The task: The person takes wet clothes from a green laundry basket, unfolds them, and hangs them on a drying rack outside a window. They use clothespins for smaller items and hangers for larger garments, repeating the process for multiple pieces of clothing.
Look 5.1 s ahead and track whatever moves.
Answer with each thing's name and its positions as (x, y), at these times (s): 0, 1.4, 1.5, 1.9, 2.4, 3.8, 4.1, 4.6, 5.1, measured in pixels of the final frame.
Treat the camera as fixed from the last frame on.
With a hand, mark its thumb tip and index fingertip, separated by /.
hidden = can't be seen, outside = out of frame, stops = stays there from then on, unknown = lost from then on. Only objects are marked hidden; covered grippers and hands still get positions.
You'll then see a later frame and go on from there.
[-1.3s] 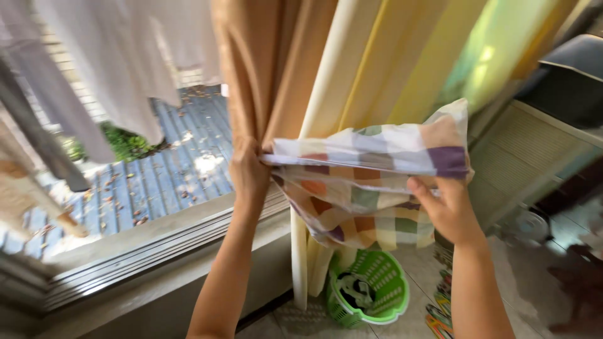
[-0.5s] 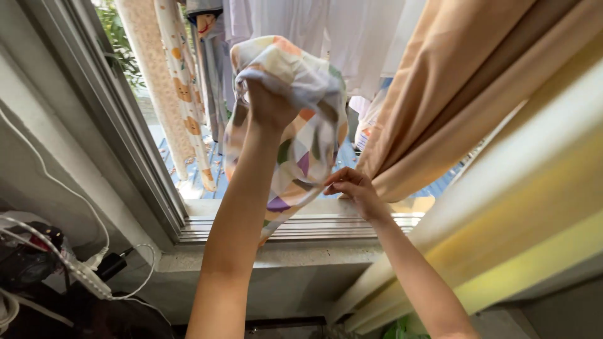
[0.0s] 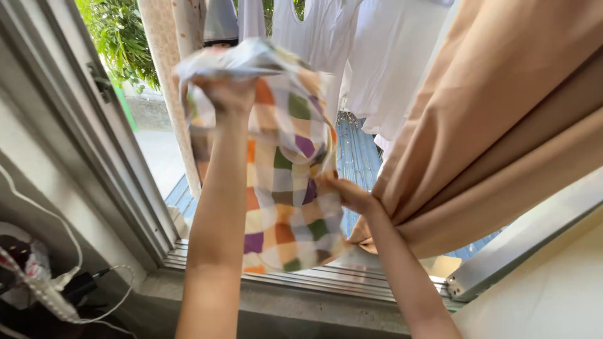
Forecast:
multicolored checkered pillowcase: (278, 165) (355, 153) (356, 162) (369, 167) (379, 160) (413, 158) (418, 158) (424, 154) (407, 146)
left hand: (212, 90)/(229, 89) (327, 110)/(328, 120) (334, 132)/(329, 136) (402, 140)/(410, 124) (417, 122)/(418, 115) (457, 107)/(455, 111) (460, 103)/(455, 105) (465, 91)/(460, 94) (395, 143)/(392, 133)
right hand: (325, 178)/(321, 185) (434, 131)/(437, 124) (422, 131)/(423, 125) (404, 128)/(410, 119) (462, 98)/(470, 96) (470, 81)/(471, 84) (468, 79)/(470, 84) (470, 86)/(472, 89) (410, 146)/(419, 138)

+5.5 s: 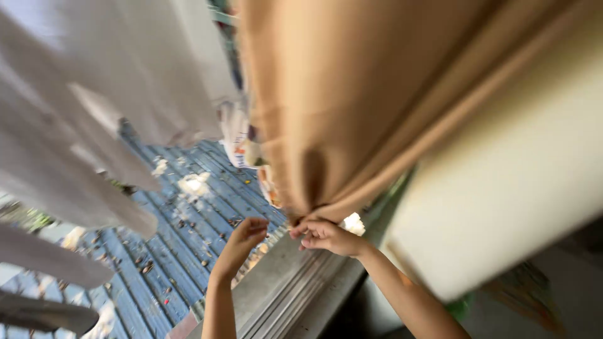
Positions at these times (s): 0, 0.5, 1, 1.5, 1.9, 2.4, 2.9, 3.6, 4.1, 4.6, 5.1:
white tank top: hidden hidden (411, 276) (411, 276) (411, 276) (415, 273) (444, 247) (533, 232) (589, 226) (580, 221) (581, 229)
left hand: (267, 232)/(268, 221) (465, 303)/(480, 307) (483, 289)/(460, 274) (435, 293)/(422, 281) (414, 277)/(406, 266) (399, 281)/(393, 270) (451, 267)/(439, 260) (502, 198)/(501, 196) (597, 163)/(592, 152) outside/(601, 150) outside
right hand: (302, 241)/(291, 233) (509, 279)/(479, 269) (560, 279)/(543, 273) (462, 283)/(460, 283) (427, 290)/(424, 288) (419, 285)/(419, 285) (460, 239)/(468, 245) (588, 196)/(595, 205) outside outside outside

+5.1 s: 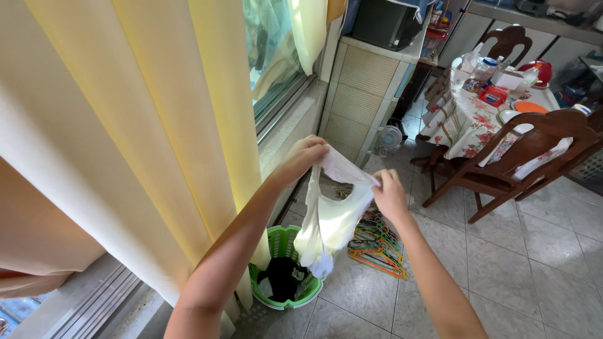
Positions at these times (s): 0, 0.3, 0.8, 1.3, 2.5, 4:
white tank top: (332, 215) (337, 223) (338, 226) (366, 219) (351, 233) (406, 179)
left hand: (328, 147)/(329, 154) (351, 205)/(343, 171) (373, 175)/(367, 181) (407, 163)/(408, 158) (382, 179)/(391, 170) (349, 243)/(348, 253)
right hand: (373, 188)/(373, 176) (365, 177)/(359, 177) (369, 199)/(365, 200) (381, 201)/(378, 197) (373, 196)/(371, 195) (469, 129)/(474, 109)

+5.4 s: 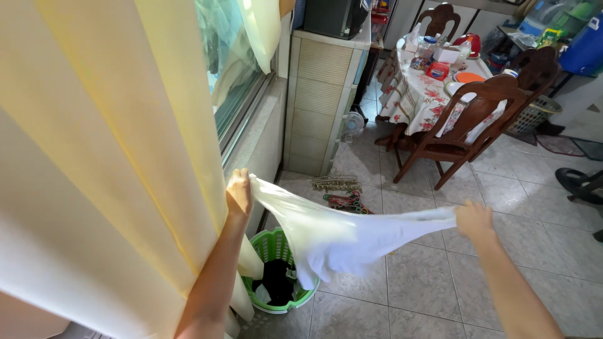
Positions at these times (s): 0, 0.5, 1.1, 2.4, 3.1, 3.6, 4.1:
white tank top: (339, 235) (354, 229) (397, 215) (433, 224) (460, 216) (438, 180) (389, 162)
left hand: (248, 179)/(248, 178) (286, 174)/(286, 178) (358, 166)/(334, 146) (365, 191)/(370, 176) (393, 179)/(397, 160) (436, 175)/(417, 154) (387, 158)/(385, 155)
right hand: (459, 216)/(456, 214) (458, 209)/(455, 193) (490, 212)/(478, 202) (528, 224)/(523, 227) (529, 208)/(520, 182) (449, 159)/(439, 141) (410, 216)/(409, 218)

